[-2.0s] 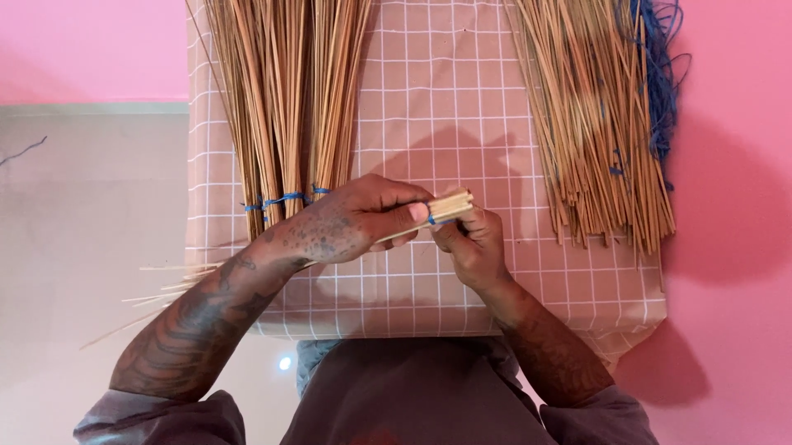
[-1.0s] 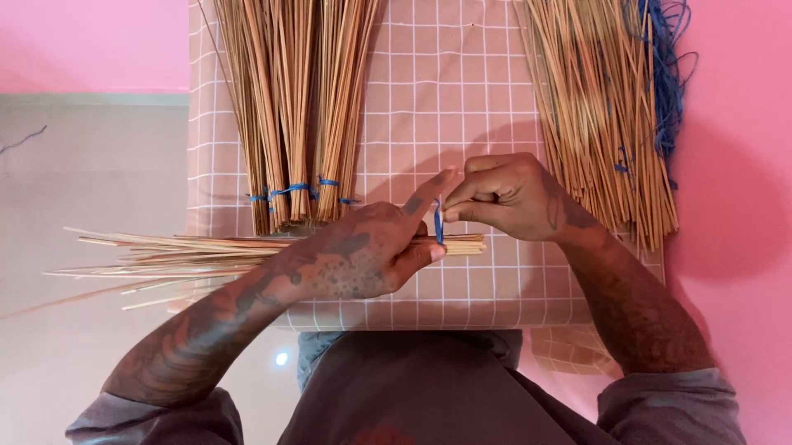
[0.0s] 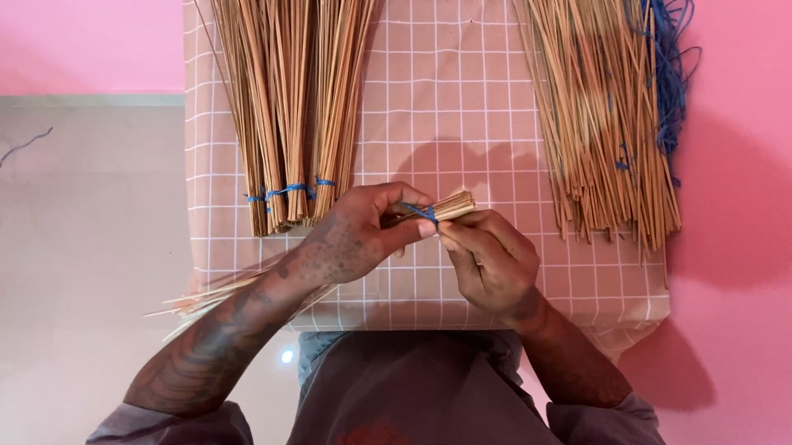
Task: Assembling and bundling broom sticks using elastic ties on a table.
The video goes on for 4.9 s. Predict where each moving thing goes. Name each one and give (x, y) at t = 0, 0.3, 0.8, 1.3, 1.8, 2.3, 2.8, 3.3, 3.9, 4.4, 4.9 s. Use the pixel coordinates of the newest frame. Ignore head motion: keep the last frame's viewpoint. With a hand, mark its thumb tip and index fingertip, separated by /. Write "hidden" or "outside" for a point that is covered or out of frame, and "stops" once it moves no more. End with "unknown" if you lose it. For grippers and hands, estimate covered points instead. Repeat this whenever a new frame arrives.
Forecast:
bundle of broom sticks: (322, 260) (322, 261) (343, 319) (367, 307) (396, 322) (392, 317) (373, 306) (375, 300) (372, 297) stops
blue string tie: (427, 214) (432, 219) (440, 226) (446, 229) (460, 243) (450, 221) (431, 204) (412, 189) (414, 193) (417, 194) hidden
left hand: (429, 224)/(436, 212) (419, 202)/(422, 217) (426, 214)/(416, 224) (438, 213)/(439, 225) (456, 233)/(451, 234) (454, 220)/(445, 215) (425, 187)/(419, 185) (425, 193)/(414, 166) (411, 209)/(411, 169) (413, 194)/(405, 172) (409, 194)/(397, 149)
right hand: (440, 232)/(436, 228) (450, 235)/(444, 231) (445, 221)/(438, 223) (444, 219)/(448, 227) (439, 225)/(446, 220) (425, 211)/(434, 202) (420, 203)/(423, 177) (415, 193)/(416, 188) (418, 196)/(421, 195) (426, 193)/(429, 195) (416, 197)/(413, 204)

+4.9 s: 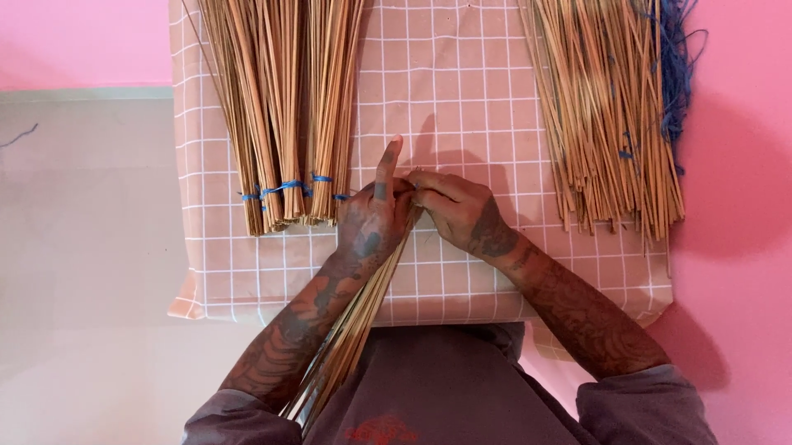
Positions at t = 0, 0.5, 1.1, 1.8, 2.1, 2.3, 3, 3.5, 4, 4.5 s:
blue string tie: hidden hidden hidden (413, 183) (419, 183) (417, 190) stops
left hand: (408, 189)/(395, 143) (414, 191)/(418, 162) (408, 185)/(412, 186) (410, 186)/(409, 188) (413, 185)/(413, 186) (413, 186)/(413, 187) (407, 186)/(411, 185) (424, 212)/(409, 191) (423, 201)/(409, 199) (411, 197)/(407, 199)
right hand: (415, 193)/(413, 200) (420, 186)/(415, 190) (420, 184)/(420, 179) (418, 188)/(413, 180) (421, 190)/(422, 178) (422, 188)/(419, 180) (423, 193)/(422, 191) (422, 194)/(424, 200) (417, 193)/(420, 201) (417, 193)/(418, 195)

